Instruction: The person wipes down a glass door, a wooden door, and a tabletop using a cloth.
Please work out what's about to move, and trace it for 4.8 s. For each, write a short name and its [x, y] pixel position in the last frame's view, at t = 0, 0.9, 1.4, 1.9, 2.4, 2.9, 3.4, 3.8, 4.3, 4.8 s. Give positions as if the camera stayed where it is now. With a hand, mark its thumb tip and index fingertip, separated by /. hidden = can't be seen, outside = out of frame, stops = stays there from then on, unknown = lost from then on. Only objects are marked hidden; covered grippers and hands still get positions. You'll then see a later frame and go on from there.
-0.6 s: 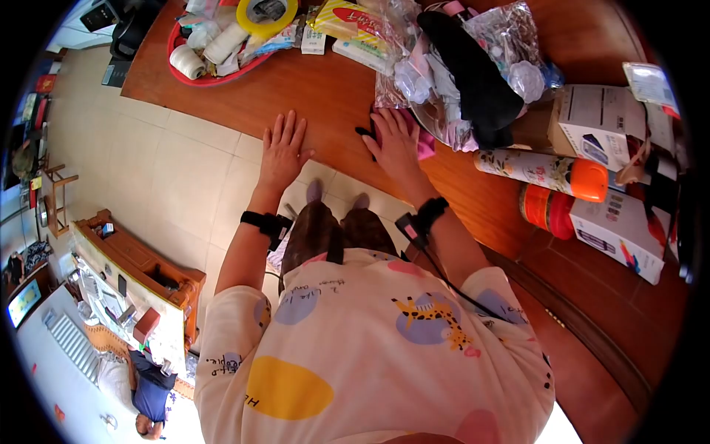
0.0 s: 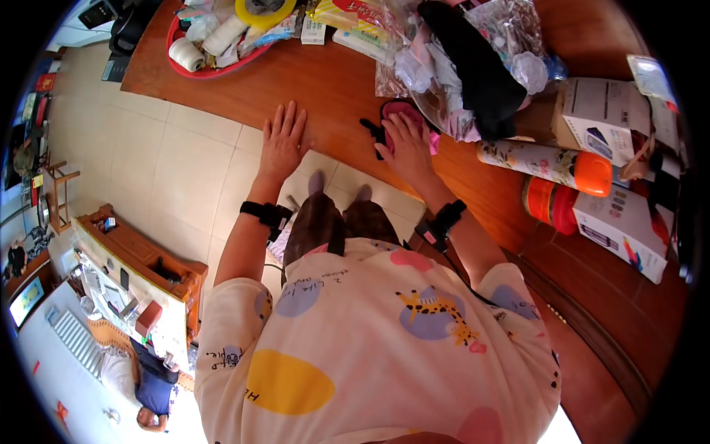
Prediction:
pink and black cloth: [402, 130] [400, 132] [402, 130] [401, 130] [404, 130] [404, 128] [406, 130] [415, 140] stops
right hand: [381, 144]/[387, 122] [386, 125]/[389, 102] [395, 127]/[390, 107] [390, 124]/[385, 101] [397, 130]/[389, 108] [393, 121]/[384, 96] [401, 134]/[393, 110] [405, 134]/[407, 107] [401, 124]/[408, 100] [405, 137]/[410, 110]

